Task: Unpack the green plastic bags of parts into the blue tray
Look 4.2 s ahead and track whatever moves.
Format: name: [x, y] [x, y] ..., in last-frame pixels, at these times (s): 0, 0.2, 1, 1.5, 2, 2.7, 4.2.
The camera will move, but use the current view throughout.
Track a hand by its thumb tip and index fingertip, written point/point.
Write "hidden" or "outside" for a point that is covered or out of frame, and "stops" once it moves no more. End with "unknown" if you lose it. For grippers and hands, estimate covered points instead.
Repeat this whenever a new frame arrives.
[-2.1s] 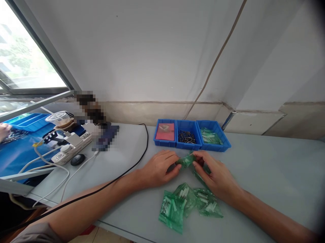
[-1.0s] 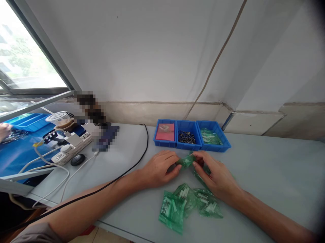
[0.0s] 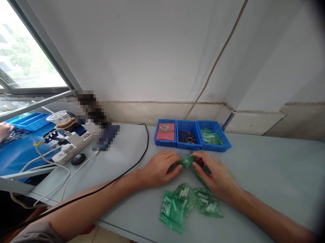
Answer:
left hand: [181, 167]/[180, 166] [181, 166]/[182, 163] [181, 167]/[183, 160] [176, 163]/[189, 158] [178, 164]/[186, 158] [178, 162]/[183, 158] [178, 162]/[182, 148]
right hand: [195, 163]/[191, 159] [195, 164]/[191, 159] [195, 163]/[191, 159] [196, 162]/[192, 154] [196, 163]/[191, 160] [198, 163]/[192, 160] [198, 161]/[193, 152]

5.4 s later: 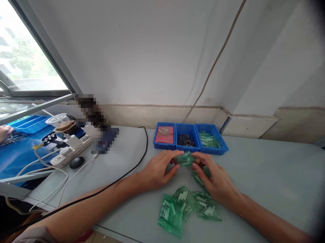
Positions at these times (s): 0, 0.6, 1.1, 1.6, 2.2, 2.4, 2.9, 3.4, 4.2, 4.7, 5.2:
left hand: [178, 168]/[183, 153] [178, 168]/[183, 157] [179, 170]/[184, 160] [179, 169]/[184, 160] [179, 170]/[183, 160] [180, 170]/[183, 161] [179, 170]/[184, 162] [180, 170]/[184, 162] [180, 171]/[184, 163] [181, 172]/[184, 164] [179, 168]/[184, 158]
right hand: [196, 165]/[191, 156] [194, 166]/[189, 159] [193, 167]/[188, 163] [194, 166]/[188, 162] [193, 167]/[188, 163] [193, 168]/[188, 164] [194, 167]/[188, 163] [193, 167]/[187, 163] [192, 167]/[187, 163] [191, 168]/[186, 164] [193, 167]/[193, 172]

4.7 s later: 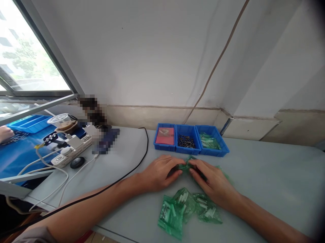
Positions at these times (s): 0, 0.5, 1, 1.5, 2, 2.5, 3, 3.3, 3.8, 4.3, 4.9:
left hand: [181, 173]/[184, 165] [179, 169]/[185, 159] [177, 169]/[187, 163] [178, 168]/[184, 160] [180, 169]/[183, 164] [180, 170]/[183, 165] [180, 170]/[184, 165] [181, 171]/[184, 165] [179, 169]/[183, 165] [178, 163]/[178, 163] [179, 165]/[180, 165]
right hand: [192, 169]/[186, 166] [193, 169]/[193, 174] [196, 166]/[194, 164] [198, 168]/[191, 163] [197, 169]/[190, 164] [196, 169]/[190, 164] [197, 169]/[190, 164] [196, 168]/[190, 164] [195, 169]/[190, 165] [195, 168]/[189, 164] [195, 168]/[189, 162]

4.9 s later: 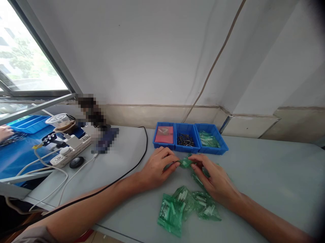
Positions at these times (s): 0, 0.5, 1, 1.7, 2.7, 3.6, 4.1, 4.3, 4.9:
small green plastic bag of parts: [185, 163] [187, 163] [184, 164] [183, 162] [190, 160] [208, 139] stops
small green plastic bag of parts: hidden hidden hidden hidden hidden [193, 161] [193, 161] [190, 162] [186, 165]
left hand: [178, 163]/[179, 163] [178, 167]/[185, 158] [178, 165]/[182, 158] [172, 162]/[181, 160] [177, 167]/[184, 156] [181, 170]/[183, 167] [175, 164]/[176, 159] [175, 164]/[174, 157] [179, 169]/[179, 163]
right hand: [194, 166]/[189, 160] [196, 164]/[194, 157] [194, 165]/[189, 163] [197, 171]/[186, 169] [200, 161]/[199, 157] [200, 152]/[204, 137] [203, 152]/[207, 146] [194, 160]/[193, 161] [188, 170]/[184, 164]

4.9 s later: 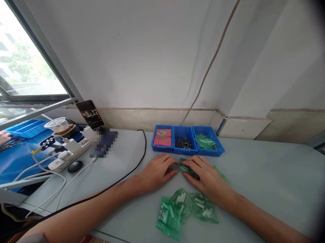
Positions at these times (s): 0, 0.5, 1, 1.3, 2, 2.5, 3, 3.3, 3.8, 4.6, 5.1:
left hand: [177, 172]/[177, 165] [177, 171]/[175, 168] [177, 171]/[177, 167] [176, 167]/[174, 167] [176, 165]/[171, 169] [175, 168]/[181, 161] [178, 170]/[181, 160] [178, 170]/[181, 161] [175, 168]/[179, 163] [178, 170]/[175, 171] [179, 172]/[175, 172]
right hand: [186, 172]/[181, 166] [184, 175]/[180, 170] [188, 173]/[184, 175] [188, 172]/[186, 167] [191, 170]/[186, 168] [191, 168]/[189, 164] [193, 171]/[185, 171] [194, 172]/[186, 173] [189, 175]/[183, 171] [187, 174]/[182, 169] [186, 175]/[181, 172]

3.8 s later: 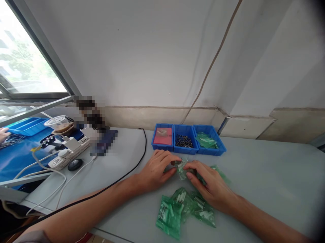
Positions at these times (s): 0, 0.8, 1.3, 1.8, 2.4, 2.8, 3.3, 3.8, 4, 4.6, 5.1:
left hand: [176, 167]/[180, 162] [179, 169]/[175, 170] [180, 171]/[176, 171] [181, 172]/[176, 172] [180, 172]/[176, 173] [180, 174]/[174, 173] [180, 173]/[176, 172] stops

